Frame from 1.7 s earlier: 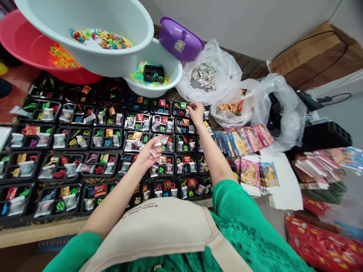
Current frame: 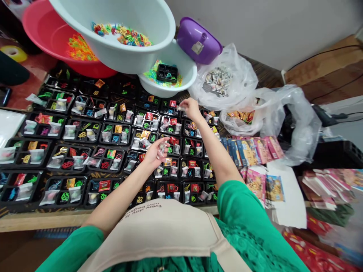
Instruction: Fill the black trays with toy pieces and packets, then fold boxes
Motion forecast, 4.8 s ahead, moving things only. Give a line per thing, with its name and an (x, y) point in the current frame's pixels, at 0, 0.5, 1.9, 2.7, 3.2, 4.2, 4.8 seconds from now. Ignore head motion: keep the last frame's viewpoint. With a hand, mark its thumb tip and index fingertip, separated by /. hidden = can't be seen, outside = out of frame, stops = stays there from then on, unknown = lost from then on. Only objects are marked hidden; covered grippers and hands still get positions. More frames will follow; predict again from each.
handful of small clear packets: (163, 150) (167, 171) (142, 139) (123, 135) (122, 136) hidden hidden
small clear packet: hidden hidden hidden hidden hidden (112, 92) (131, 91)
left hand: (165, 138)/(168, 138) (183, 165)/(184, 170) (143, 129)/(143, 128) (125, 128)/(123, 128) (125, 131)/(123, 123) (117, 96)/(113, 95) (132, 88)/(129, 88)
right hand: (180, 106)/(177, 108) (152, 135)/(154, 131) (138, 148)/(139, 143) (142, 104)/(144, 101) (135, 100)/(133, 101) (161, 163)/(162, 161) (160, 122)/(155, 120)

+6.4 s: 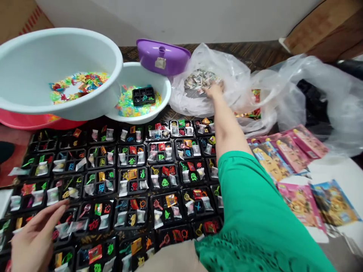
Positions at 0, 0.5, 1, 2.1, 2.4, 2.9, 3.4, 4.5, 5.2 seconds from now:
handful of small clear packets: hidden (206, 86) (170, 86) (54, 201) (31, 210) (44, 197) (39, 200) stops
left hand: (66, 206)/(65, 201) (82, 198)/(83, 195) (89, 186)/(105, 179) (60, 186)/(63, 179) (41, 188)/(42, 189) (35, 189)/(41, 182) (28, 188)/(38, 185) (30, 193)/(34, 183) (24, 192)/(33, 183)
right hand: (201, 88)/(211, 83) (205, 90)/(204, 85) (167, 93)/(159, 87) (42, 221)/(43, 217) (8, 231)/(14, 226) outside/(10, 204) (71, 130)/(76, 128) (37, 154)/(39, 149) (36, 137)/(36, 132)

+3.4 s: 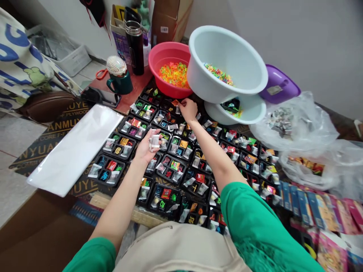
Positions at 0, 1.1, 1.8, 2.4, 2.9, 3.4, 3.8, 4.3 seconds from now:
handful of small clear packets: (155, 141) (155, 140) (153, 140) (149, 140) (149, 140) (148, 147) (166, 158) hidden
left hand: (153, 129)/(160, 131) (159, 134)/(155, 128) (154, 131)/(152, 127) (140, 123)/(152, 127) (148, 129)/(154, 129) (147, 133)/(154, 136) (172, 147)/(173, 154) (361, 137)/(343, 153)
right hand: (180, 103)/(180, 104) (158, 108)/(157, 105) (155, 95)/(155, 91) (139, 109)/(140, 113) (139, 96)/(140, 90) (237, 205)/(230, 199) outside outside

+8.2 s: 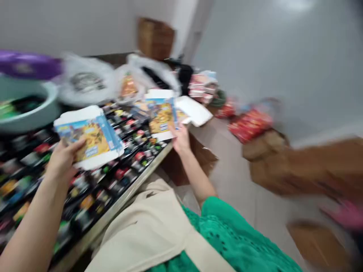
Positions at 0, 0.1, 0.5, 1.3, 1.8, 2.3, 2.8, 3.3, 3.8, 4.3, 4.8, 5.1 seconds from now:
stack of flat blue boxes: (88, 138) (49, 156) outside outside stops
blue printed toy box: (162, 116) (151, 114) (116, 122) (98, 182) (117, 182) (144, 184) (144, 184) (144, 183) (145, 183) (145, 183) (139, 171) (138, 173)
left hand: (93, 142)/(87, 133) (47, 160)/(38, 153) outside (99, 185)/(112, 170) (121, 186)/(119, 180) (133, 179)/(137, 178) (137, 177)/(137, 177) (139, 188)/(140, 185) (138, 186)/(139, 186) (138, 193)/(141, 187) (133, 176)/(140, 162) (130, 180)/(140, 165)
right hand: (170, 124)/(171, 124) (156, 126)/(159, 122) (126, 128)/(130, 128) (102, 183)/(104, 160) (126, 181)/(120, 172) (148, 166)/(147, 170) (147, 168)/(145, 169) (149, 175)/(149, 174) (149, 173)/(149, 174) (151, 176)/(148, 177) (169, 137)/(168, 133) (167, 135)/(168, 135)

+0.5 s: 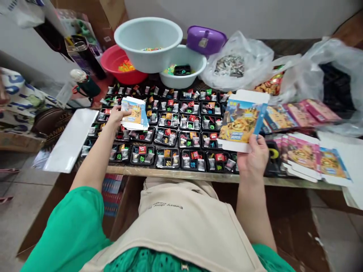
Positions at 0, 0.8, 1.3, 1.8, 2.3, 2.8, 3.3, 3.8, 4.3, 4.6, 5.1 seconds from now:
blue printed toy box: (243, 121) (192, 155) (199, 167) (212, 190) (212, 190) (212, 189) (212, 190) (210, 189) (224, 179) (218, 178) (220, 177)
left hand: (134, 113)/(126, 108) (194, 159)/(204, 155) (201, 173)/(199, 166) (209, 178)/(210, 179) (213, 179)/(211, 178) (205, 187)/(207, 186) (206, 185)/(205, 185) (199, 189)/(204, 187) (214, 177)/(231, 174) (208, 176)/(226, 175) (212, 176)/(227, 175)
right hand: (250, 134)/(250, 135) (194, 159)/(206, 144) (208, 174)/(205, 161) (229, 182)/(223, 182) (226, 182)/(223, 180) (222, 189)/(221, 187) (223, 187)/(221, 186) (221, 191)/(217, 188) (280, 178)/(282, 173) (276, 174)/(277, 175) (279, 183)/(278, 187)

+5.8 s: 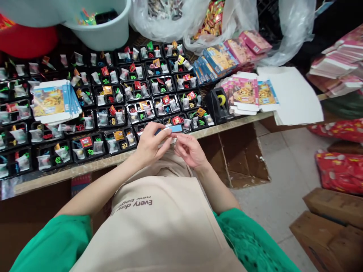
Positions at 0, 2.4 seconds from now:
left hand: (167, 137)/(173, 132) outside
right hand: (177, 134)/(169, 139) (21, 84)/outside

